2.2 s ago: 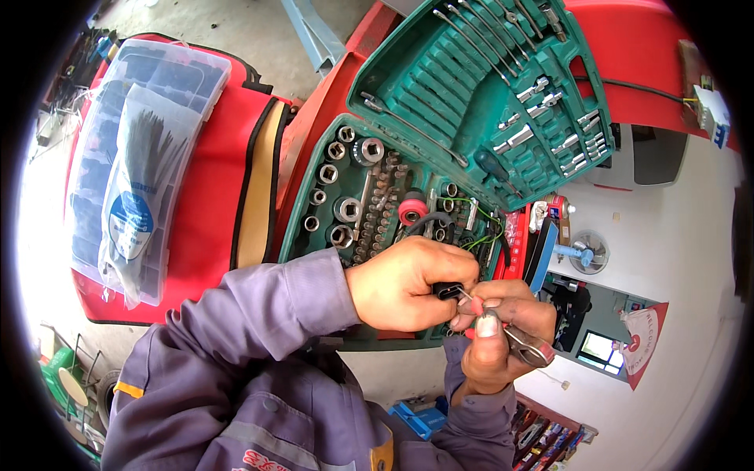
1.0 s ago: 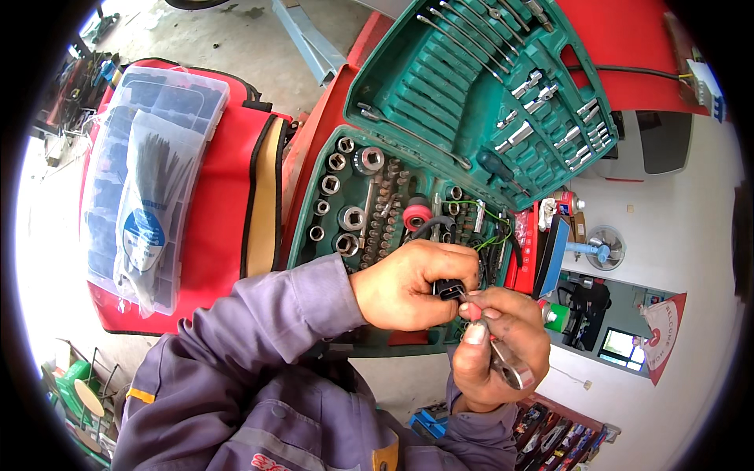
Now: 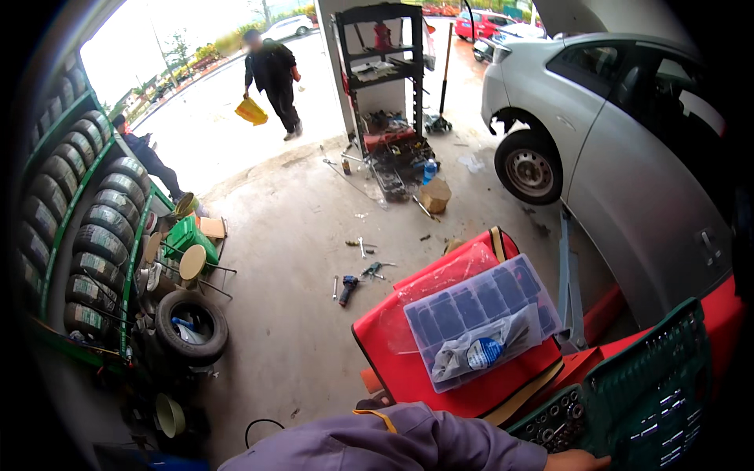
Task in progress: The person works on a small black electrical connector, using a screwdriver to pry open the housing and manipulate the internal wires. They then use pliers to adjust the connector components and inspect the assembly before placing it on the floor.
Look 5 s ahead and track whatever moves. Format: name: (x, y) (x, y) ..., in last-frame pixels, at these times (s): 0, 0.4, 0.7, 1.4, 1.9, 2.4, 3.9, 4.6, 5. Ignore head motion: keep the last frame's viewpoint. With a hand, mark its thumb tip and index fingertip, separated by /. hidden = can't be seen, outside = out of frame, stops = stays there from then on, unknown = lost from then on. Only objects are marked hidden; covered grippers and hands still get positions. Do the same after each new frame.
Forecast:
black electrical connector with cable: outside outside outside outside outside outside (594, 463) outside hidden
left hand: outside outside outside outside outside outside (585, 467)/(603, 457) outside outside

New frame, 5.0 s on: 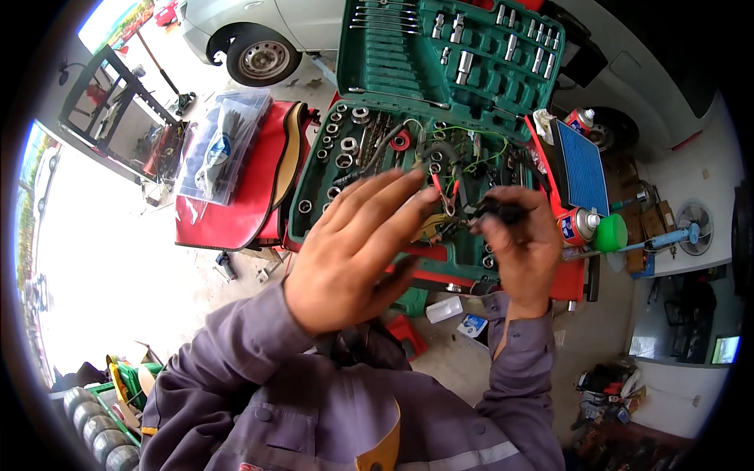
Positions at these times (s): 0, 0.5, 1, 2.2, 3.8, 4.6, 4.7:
black electrical connector with cable: (502, 212) (292, 317) (304, 331) (314, 326) (341, 331) stops
red-handled plier-like metal clamp: (448, 195) (448, 189) (515, 185) hidden hidden hidden hidden
clear-handled tester screwdriver with green wire: (419, 151) (419, 151) (419, 151) (419, 151) (381, 301) (253, 350) (248, 355)
left hand: (400, 252)/(437, 202) (299, 309)/(299, 269) (307, 346)/(314, 317) (321, 341)/(328, 317) (352, 331)/(351, 333) (359, 338)/(342, 333) (354, 336)/(338, 333)
right hand: (483, 220)/(495, 193) (448, 203)/(463, 185) (527, 191)/(526, 183) (448, 162)/(452, 157) (408, 318)/(403, 286) (269, 365)/(294, 346) (270, 368)/(292, 348)

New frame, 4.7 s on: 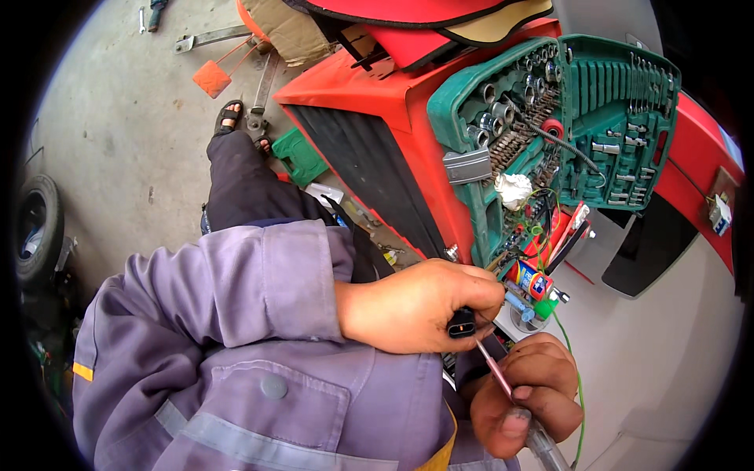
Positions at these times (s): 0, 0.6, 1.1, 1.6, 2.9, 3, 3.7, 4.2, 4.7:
black electrical connector with cable: (462, 324) (451, 329) (459, 332) (448, 319) (466, 302) (498, 302) (555, 233) (580, 268) hidden
clear-handled tester screwdriver with green wire: (533, 430) (493, 448) (483, 444) (554, 370) (608, 353) (623, 309) (647, 182) (653, 232) (614, 288)
left hand: (486, 337)/(468, 324) (482, 341)/(457, 327) (480, 336)/(464, 325) (463, 338)/(455, 315) (484, 329)/(485, 301) (519, 327)/(508, 302) (606, 198)/(572, 223) (625, 242)/(588, 265) (569, 295)/(546, 279)
right hand: (503, 423)/(526, 390) (471, 445)/(503, 416) (454, 395)/(484, 381) (535, 343)/(526, 326) (543, 353)/(572, 312) (575, 302)/(579, 285) (525, 255)/(528, 229) (540, 301)/(546, 281) (592, 294)/(586, 265)

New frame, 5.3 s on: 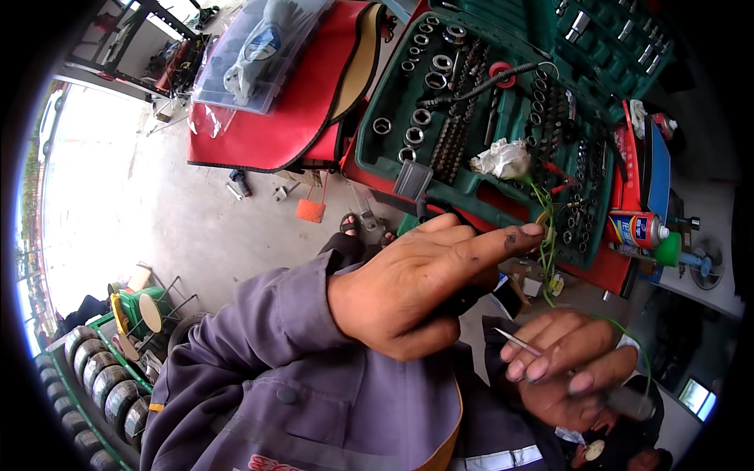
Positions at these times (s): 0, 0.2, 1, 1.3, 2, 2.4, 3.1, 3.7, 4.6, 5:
black electrical connector with cable: hidden hidden (437, 311) (437, 315) (418, 298) (417, 303) (410, 309) (412, 306) (425, 314) (436, 320)
clear-handled tester screwdriver with green wire: (589, 382) (554, 403) (530, 353) (527, 347) (525, 364) (458, 366) (387, 373) (314, 357) (440, 302) (465, 321)
left hand: (451, 309)/(522, 221) (450, 314)/(523, 222) (443, 321)/(440, 301) (442, 329)/(438, 309) (438, 299)/(429, 285) (440, 296)/(422, 287) (421, 312)/(414, 289) (425, 306)/(412, 281) (436, 319)/(420, 303) (440, 330)/(430, 309)
right hand: (574, 409)/(575, 377) (538, 446)/(534, 393) (465, 325)/(478, 311) (474, 325)/(483, 320) (482, 347)/(476, 326) (436, 375)/(459, 339) (369, 378)/(403, 354) (303, 345)/(361, 331) (398, 282)/(421, 301) (411, 301)/(427, 313)

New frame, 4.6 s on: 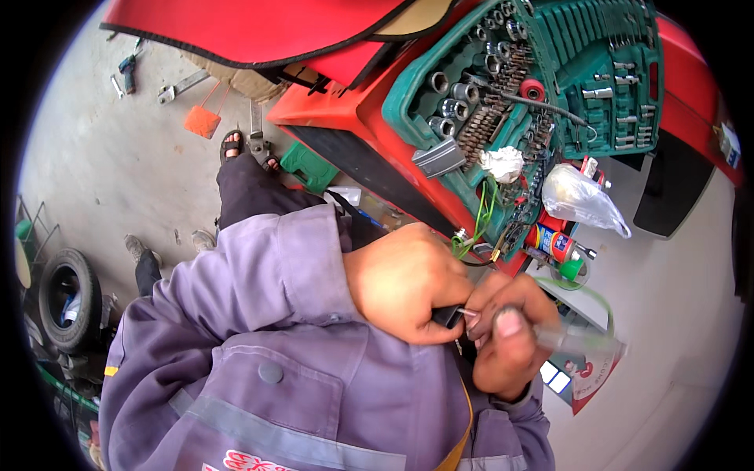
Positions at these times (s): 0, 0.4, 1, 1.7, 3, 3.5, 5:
black electrical connector with cable: (447, 316) (445, 317) (452, 311) (450, 266) (497, 217) hidden (504, 284)
clear-handled tester screwdriver with green wire: (548, 336) (544, 343) (583, 308) (580, 238) (523, 111) (577, 201) hidden
left hand: (459, 321)/(440, 303) (449, 327)/(438, 306) (467, 328)/(464, 312) (495, 283)/(485, 269) (508, 152)/(493, 203) (527, 260)/(500, 244) (529, 319)/(527, 263)
right hand: (501, 311)/(481, 317) (488, 322)/(480, 325) (652, 318)/(608, 320) (637, 218)/(590, 197) (483, 260)/(490, 246) (556, 221)/(546, 197) (473, 260)/(482, 235)

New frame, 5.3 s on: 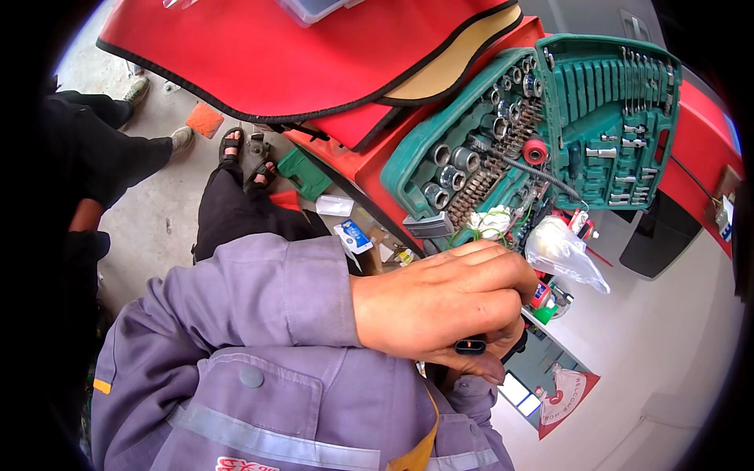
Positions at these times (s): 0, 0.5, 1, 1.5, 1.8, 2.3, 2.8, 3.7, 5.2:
black electrical connector with cable: (470, 345) (470, 340) (453, 294) (448, 281) (431, 292) (428, 342) (410, 368) (418, 338) (442, 286)
left hand: (489, 378)/(495, 336) (488, 371)/(499, 327) (441, 303)/(462, 279) (435, 270)/(448, 254) (424, 294)/(435, 273) (409, 360)/(435, 329) (416, 391)/(418, 358) (416, 367)/(433, 329) (438, 292)/(447, 266)
right hand: (440, 324)/(453, 299) (463, 329)/(463, 307) (458, 330)/(477, 312) (448, 336)/(455, 323) (422, 330)/(435, 304) (427, 347)/(448, 333) (425, 383)/(426, 369) (426, 360)/(437, 343) (436, 315)/(469, 316)

